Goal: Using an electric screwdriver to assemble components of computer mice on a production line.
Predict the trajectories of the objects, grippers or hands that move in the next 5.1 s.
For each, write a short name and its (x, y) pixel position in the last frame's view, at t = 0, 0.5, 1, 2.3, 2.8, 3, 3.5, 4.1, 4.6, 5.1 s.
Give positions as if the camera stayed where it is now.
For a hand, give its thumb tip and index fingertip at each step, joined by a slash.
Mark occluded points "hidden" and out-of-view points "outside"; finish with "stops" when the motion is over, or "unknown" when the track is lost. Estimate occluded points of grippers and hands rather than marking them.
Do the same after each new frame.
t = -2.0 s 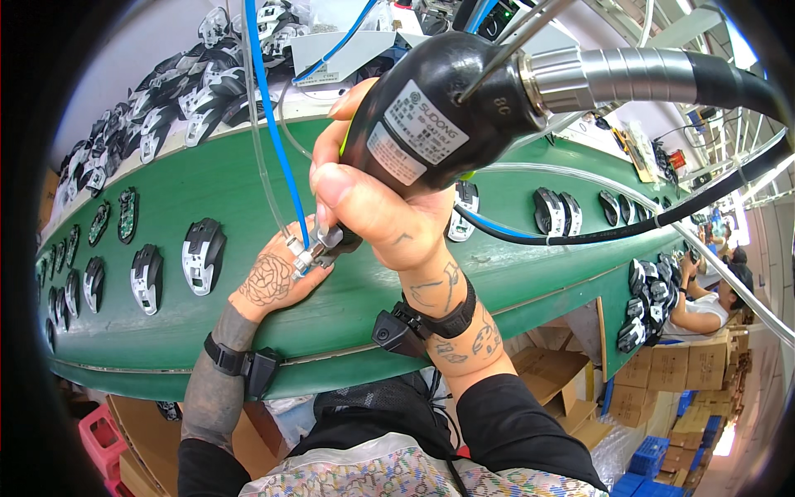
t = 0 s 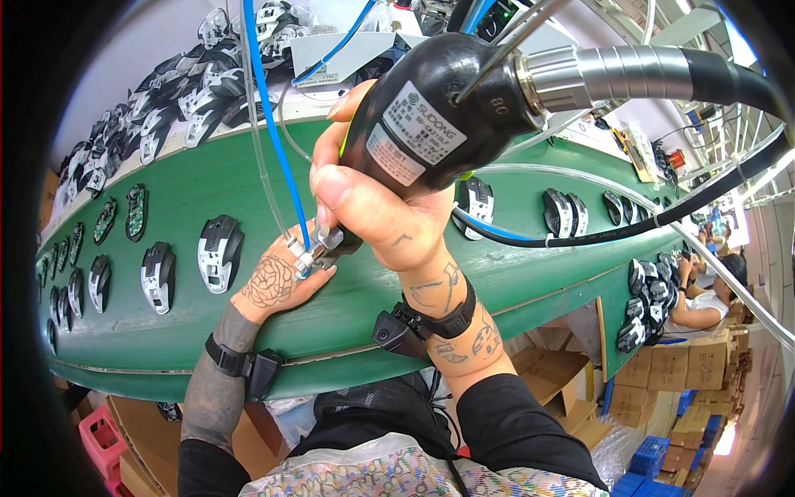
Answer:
black electric screwdriver: hidden (414, 130) (414, 129) (411, 129) (407, 130) (408, 133) (434, 150) (434, 178) (435, 160) (429, 152)
black and white mouse shell: (219, 252) (219, 252) (219, 252) (219, 252) (219, 252) (219, 252) (219, 252) (199, 251) (153, 205) (163, 210)
left hand: (328, 274)/(332, 235) (328, 274)/(332, 234) (327, 273)/(332, 235) (327, 275)/(331, 235) (326, 275)/(329, 235) (327, 276)/(330, 236) (319, 268)/(316, 232) (277, 237)/(262, 203) (169, 182)/(153, 173) (181, 178)/(167, 170)

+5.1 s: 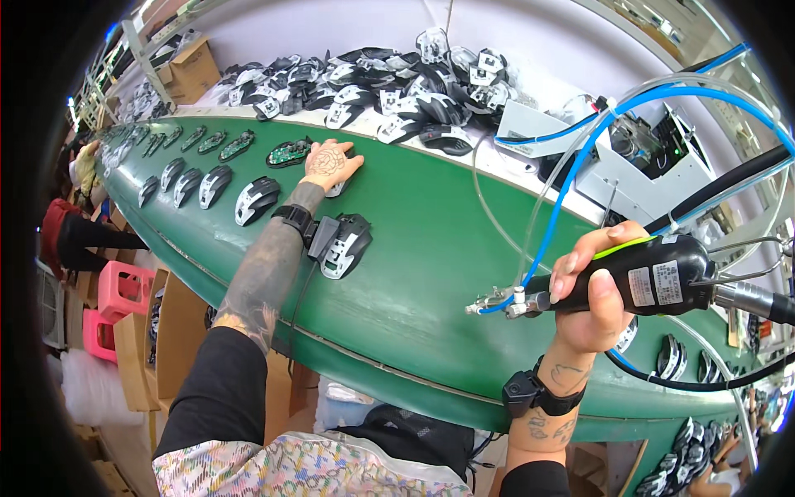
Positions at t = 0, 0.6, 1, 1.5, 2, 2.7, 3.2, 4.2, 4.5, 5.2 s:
black electric screwdriver: (621, 280) (639, 279) (631, 287) (642, 290) (648, 310) (582, 350) (580, 338) (666, 309) (661, 312) (658, 308)
black and white mouse shell: (345, 245) (356, 236) (284, 147) (302, 147) (300, 145) (306, 154) stops
black and white mouse shell: (257, 200) (257, 200) (257, 200) (257, 200) (257, 200) (250, 149) (252, 140) (260, 144) stops
left hand: (360, 160)/(347, 145) (365, 256)/(355, 215) (289, 159)/(290, 127) (305, 163)/(308, 129) (309, 161)/(308, 133) (263, 166)/(248, 136) (259, 152)/(262, 125) (419, 243)/(428, 216) (483, 320)/(488, 306) (495, 316)/(495, 306)
right hand: (601, 275)/(617, 224) (641, 273)/(654, 225) (647, 273)/(662, 233) (657, 276)/(666, 236) (659, 301)/(671, 265) (661, 380)/(678, 323) (669, 370)/(686, 312) (704, 294)/(700, 253) (700, 297)/(694, 243) (681, 286)/(678, 241)

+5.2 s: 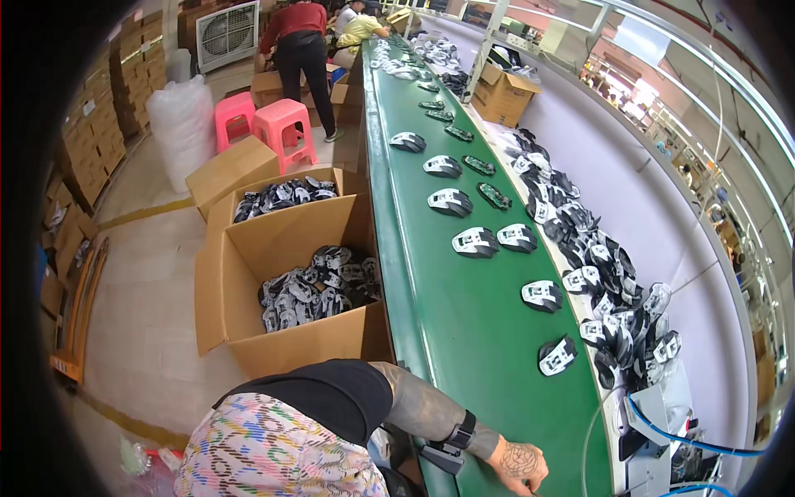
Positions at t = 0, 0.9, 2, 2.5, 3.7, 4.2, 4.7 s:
black and white mouse shell: (556, 355) (566, 360) (542, 462) (532, 475) (528, 475) (540, 462) (537, 468)
left hand: (523, 495)/(527, 489) (558, 383)/(575, 358) (555, 454)/(564, 457) (543, 470)/(557, 473) (545, 471)/(554, 476) (555, 453)/(567, 457) (554, 461)/(569, 463)

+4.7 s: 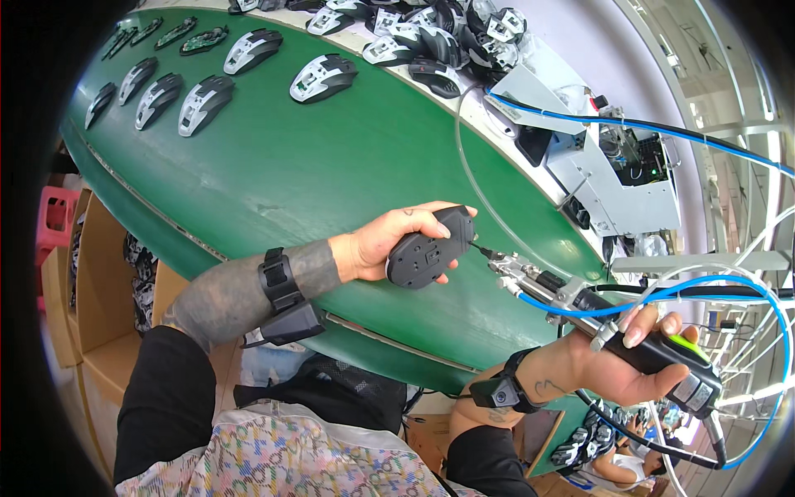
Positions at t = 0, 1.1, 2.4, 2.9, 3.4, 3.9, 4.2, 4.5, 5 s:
black electric screwdriver: (634, 340) (599, 346) (597, 357) (614, 317) (611, 306) (608, 296) (606, 291) (624, 331) (649, 330)
black and white mouse shell: (430, 247) (386, 207) (408, 229) (403, 198) (394, 194) (408, 224) stops
black and white mouse shell: (323, 77) (323, 77) (323, 77) (323, 77) (323, 77) (323, 77) (337, 76) (382, 128) (403, 155)
left hand: (442, 227)/(470, 213) (423, 187)/(445, 164) (433, 215)/(447, 190) (430, 217)/(449, 178) (427, 203)/(440, 164) (400, 149)/(401, 110) (358, 111)/(354, 72) (384, 153)/(386, 115) (424, 176)/(439, 125)
right hand: (681, 380)/(695, 326) (666, 402)/(683, 332) (660, 416)/(688, 341) (657, 330)/(658, 265) (658, 248)/(642, 239) (641, 276)/(618, 270) (625, 280)/(627, 244) (647, 332)/(635, 273) (707, 389)/(709, 309)

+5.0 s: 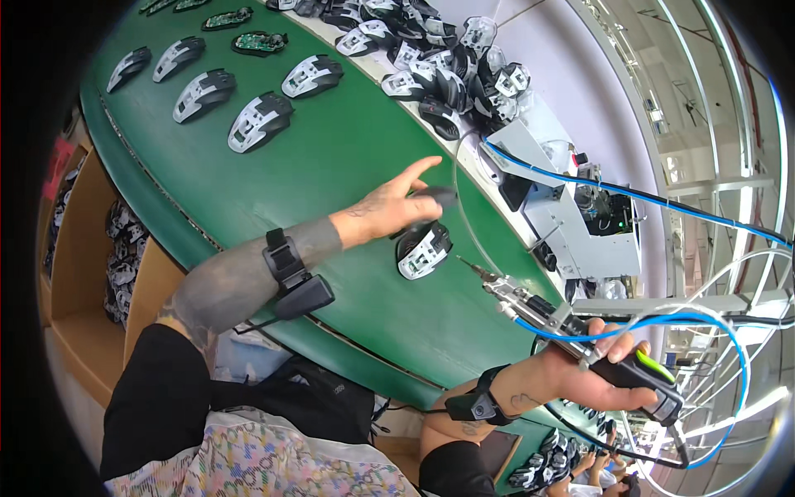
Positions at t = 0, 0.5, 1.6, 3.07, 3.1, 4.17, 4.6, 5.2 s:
black electric screwdriver: (601, 357) (598, 360) (596, 353) (571, 340) (570, 340) (571, 351) (563, 349) (595, 311)
black and white mouse shell: (430, 203) (432, 250) (425, 239) (417, 210) (417, 210) (416, 222) (416, 230) (465, 278)
black and white mouse shell: (312, 76) (312, 76) (312, 76) (312, 76) (312, 76) (312, 76) (312, 76) (353, 102)
left hand: (429, 215)/(448, 172) (443, 245)/(460, 225) (432, 226)/(448, 211) (416, 190)/(431, 176) (416, 190)/(431, 176) (420, 203)/(427, 191) (420, 214)/(431, 201) (358, 114)/(362, 79)
right hand: (649, 401)/(649, 343) (639, 414)/(644, 353) (636, 399)/(639, 338) (625, 389)/(618, 319) (626, 390)/(619, 319) (628, 408)/(627, 335) (622, 410)/(620, 330) (598, 297)/(603, 270)

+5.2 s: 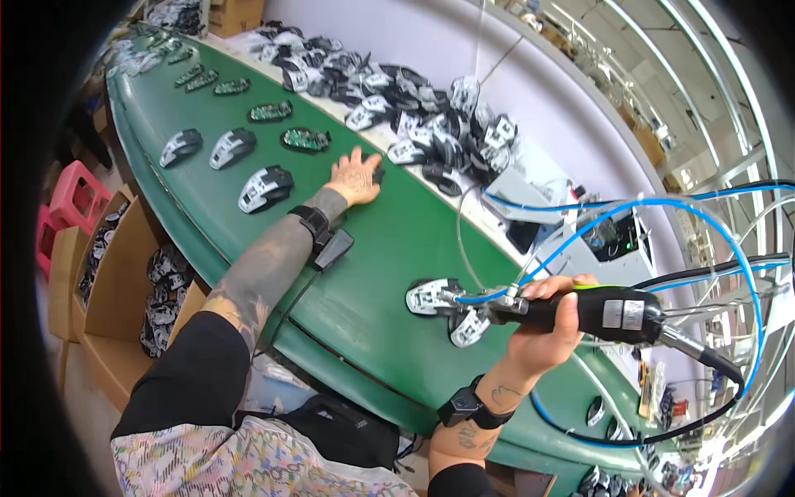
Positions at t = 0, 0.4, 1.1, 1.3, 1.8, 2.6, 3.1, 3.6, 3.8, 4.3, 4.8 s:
black electric screwdriver: (578, 311) (600, 320) (594, 350) (593, 355) (593, 355) (593, 359) (592, 357) (590, 356) (580, 361) (564, 342) (573, 359)
black and white mouse shell: (370, 175) (427, 220) (445, 278) (439, 281) (433, 280) (437, 277) (435, 274) (432, 274) (416, 250) (408, 235) (403, 240)
left hand: (377, 185)/(376, 155) (435, 223)/(433, 201) (437, 278)/(455, 259) (439, 289)/(460, 269) (433, 295)/(461, 274) (435, 279)/(457, 262) (433, 281)/(459, 261) (432, 275)/(452, 255) (418, 244)/(430, 230) (412, 236)/(433, 218) (416, 244)/(428, 228)
right hand: (574, 296)/(579, 274) (610, 304)/(609, 291) (638, 369)/(631, 319) (639, 382)/(633, 328) (638, 387)/(632, 334) (638, 391)/(636, 336) (638, 386)/(633, 334) (638, 387)/(634, 330) (645, 400)/(639, 336) (630, 381)/(616, 310) (648, 400)/(641, 334)

